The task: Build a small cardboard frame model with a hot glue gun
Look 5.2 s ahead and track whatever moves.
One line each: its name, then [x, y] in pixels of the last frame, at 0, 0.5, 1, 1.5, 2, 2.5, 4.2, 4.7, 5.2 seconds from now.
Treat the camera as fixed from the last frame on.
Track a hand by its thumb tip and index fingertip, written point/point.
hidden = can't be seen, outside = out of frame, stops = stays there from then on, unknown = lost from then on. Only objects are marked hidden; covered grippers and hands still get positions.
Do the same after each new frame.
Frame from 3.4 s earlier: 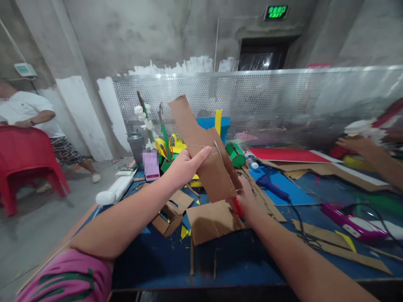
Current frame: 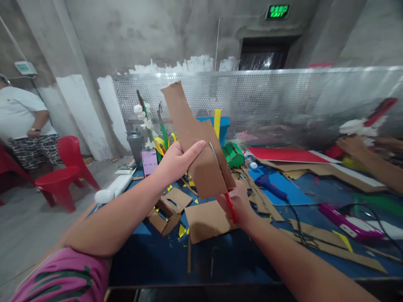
brown cardboard piece with black print: [195, 143] [196, 143] [202, 153] [200, 149] [198, 147] hidden [191, 137] [182, 133] [191, 141]
scissors with red and yellow handles: [224, 185] [223, 187] [227, 192] [228, 188] [226, 185] [228, 172] [237, 167] [222, 178] [220, 177]
left hand: [205, 141]/[208, 143] [206, 143]/[207, 143] [214, 152]/[214, 151] [213, 149]/[213, 152] [206, 143]/[207, 144] unknown
right hand: [209, 188]/[221, 196] [205, 189]/[207, 188] [213, 183]/[214, 187] [216, 187]/[228, 195] [209, 190]/[218, 193] [214, 174]/[219, 186] [220, 172]/[224, 181] [208, 184]/[216, 189] [207, 184]/[215, 191]

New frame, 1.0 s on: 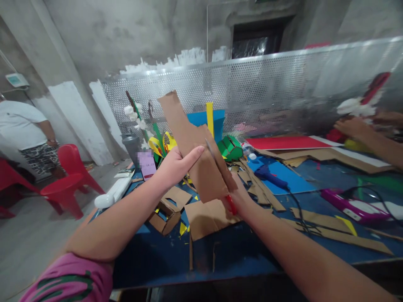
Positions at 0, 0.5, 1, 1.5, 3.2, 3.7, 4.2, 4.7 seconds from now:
brown cardboard piece with black print: [194, 149] [191, 146] [189, 143] hidden [181, 134] [172, 131] [182, 138] [183, 138]
scissors with red and yellow handles: [224, 186] [223, 182] [222, 179] [223, 166] [231, 160] [217, 173] stops
left hand: [205, 147]/[207, 146] [203, 144]/[205, 147] [196, 139]/[199, 139] unknown
right hand: [209, 179]/[211, 183] [212, 183]/[224, 189] [205, 186]/[215, 189] [209, 169]/[216, 181] [214, 167]/[221, 175] [204, 180]/[213, 184] [203, 181]/[212, 186] [201, 180]/[217, 188]

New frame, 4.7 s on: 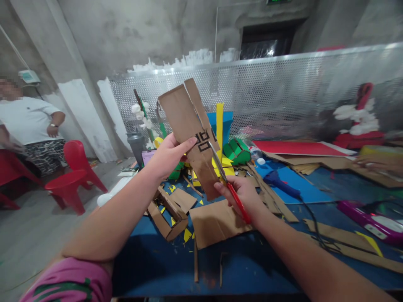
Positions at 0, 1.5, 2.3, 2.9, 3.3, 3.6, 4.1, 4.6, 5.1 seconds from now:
brown cardboard piece with black print: [192, 139] [195, 149] [204, 164] [198, 147] [204, 152] [206, 152] [206, 154] [203, 157] [202, 154]
scissors with red and yellow handles: [224, 178] [246, 168] [252, 158] [224, 177] [229, 180] [229, 178] [227, 183] [239, 167] [226, 179]
narrow brown cardboard strip: hidden [204, 120] [241, 151] [201, 199] stops
left hand: [197, 138]/[195, 137] [199, 145]/[196, 142] [210, 160]/[208, 156] [204, 145]/[201, 141] [210, 149]/[206, 146] [211, 149]/[208, 145] [211, 150]/[208, 145] [207, 148]/[204, 144] [208, 147]/[203, 144]
right hand: [209, 185]/[225, 195] [225, 170]/[227, 180] [229, 171]/[231, 172] [212, 187]/[218, 191] [214, 184]/[226, 193] [216, 184]/[227, 197] [219, 185]/[229, 202] [230, 168]/[229, 187] [215, 188]/[225, 196]

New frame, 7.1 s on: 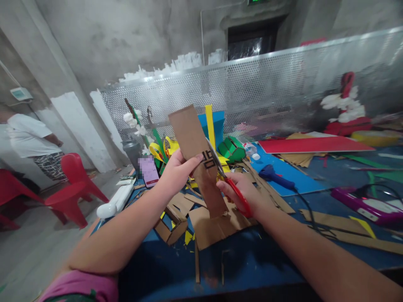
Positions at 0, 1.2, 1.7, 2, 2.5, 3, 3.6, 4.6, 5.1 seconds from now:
brown cardboard piece with black print: [198, 159] [199, 160] [184, 149] [194, 156] [203, 161] [202, 161] [207, 186] [191, 169] [169, 149]
scissors with red and yellow handles: [225, 177] [224, 175] [222, 177] [224, 177] [224, 175] [239, 163] [256, 150] [264, 160] [213, 200]
left hand: [206, 155]/[199, 155] [205, 152]/[200, 151] [190, 146]/[185, 143] [200, 154]/[196, 151] [206, 157]/[201, 154] [206, 157]/[202, 153] [214, 176]/[214, 170] [199, 157]/[199, 156] [172, 141]/[173, 142]
right hand: [211, 182]/[229, 192] [212, 181]/[228, 193] [208, 189]/[224, 195] [211, 186]/[223, 193] [210, 183]/[225, 194] [227, 162]/[228, 178] [230, 164]/[232, 164] [258, 178]/[254, 187] [219, 227]/[222, 209]

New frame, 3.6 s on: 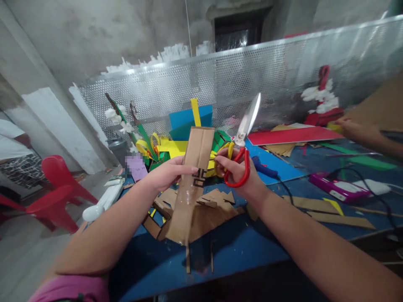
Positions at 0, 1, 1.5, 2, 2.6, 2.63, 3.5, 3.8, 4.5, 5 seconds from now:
brown cardboard piece with black print: [192, 180] [178, 164] [156, 146] [175, 168] stops
scissors with red and yellow handles: [239, 143] [247, 152] [202, 194] [221, 169] [233, 151] [230, 154] [195, 185] [196, 186] [195, 188] [196, 184]
narrow brown cardboard strip: [207, 202] [207, 202] [191, 199] [196, 198] [202, 198] [201, 194] [166, 179] [168, 179] stops
left hand: [200, 170]/[201, 165] [185, 153]/[186, 152] [158, 137]/[160, 138] [181, 160]/[180, 152] [208, 190]/[205, 197] [206, 187]/[203, 195] [177, 179]/[179, 181] stops
right hand: [216, 157]/[219, 158] [241, 169]/[239, 178] [209, 219]/[211, 201] [220, 193]/[220, 183] [215, 169]/[221, 166] [215, 166]/[219, 167] [189, 198]/[204, 193] stops

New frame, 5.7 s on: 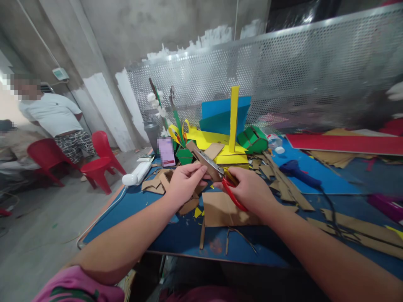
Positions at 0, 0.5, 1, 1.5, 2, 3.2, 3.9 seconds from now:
scissors with red and yellow handles: [222, 172] [222, 176] [221, 177] [219, 179] [217, 182] [216, 184] [216, 181]
narrow brown cardboard strip: [203, 161] [204, 162] [204, 164] [203, 166] [202, 168] [202, 170] [201, 166]
left hand: [213, 167]/[210, 171] [212, 167]/[210, 172] [204, 159]/[196, 165] [205, 159]/[194, 167] [204, 158]/[193, 167] [204, 160]/[193, 169] [200, 157]/[191, 166]
right hand: [213, 180]/[232, 185] [211, 182]/[230, 190] [210, 185]/[228, 193] [208, 189]/[225, 198] [206, 190]/[221, 201] [207, 188]/[221, 209] [212, 186]/[215, 200]

